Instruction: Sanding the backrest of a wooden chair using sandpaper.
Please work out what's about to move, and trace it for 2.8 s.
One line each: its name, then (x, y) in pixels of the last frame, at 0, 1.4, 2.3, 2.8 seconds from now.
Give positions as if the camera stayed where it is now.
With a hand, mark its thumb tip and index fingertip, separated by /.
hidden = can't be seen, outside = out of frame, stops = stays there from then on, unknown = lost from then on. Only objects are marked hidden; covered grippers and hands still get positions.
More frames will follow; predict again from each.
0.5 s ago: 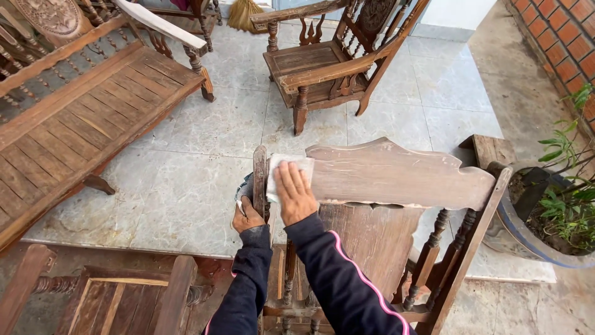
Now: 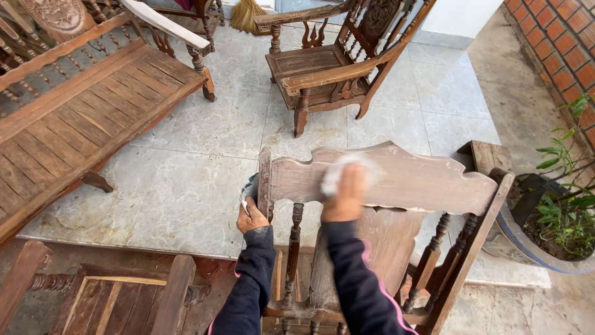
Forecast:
white folded sandpaper sheet: (348, 175) (369, 191) (387, 202) (415, 193)
dark gray and white sandpaper piece: (248, 192) (237, 194) (367, 155) (382, 150)
left hand: (249, 199)/(251, 202) (239, 196)/(245, 196) (359, 158)/(368, 141) (372, 155)/(373, 136)
right hand: (338, 190)/(347, 167) (366, 204)/(369, 184) (387, 208)/(393, 190) (405, 212)/(412, 186)

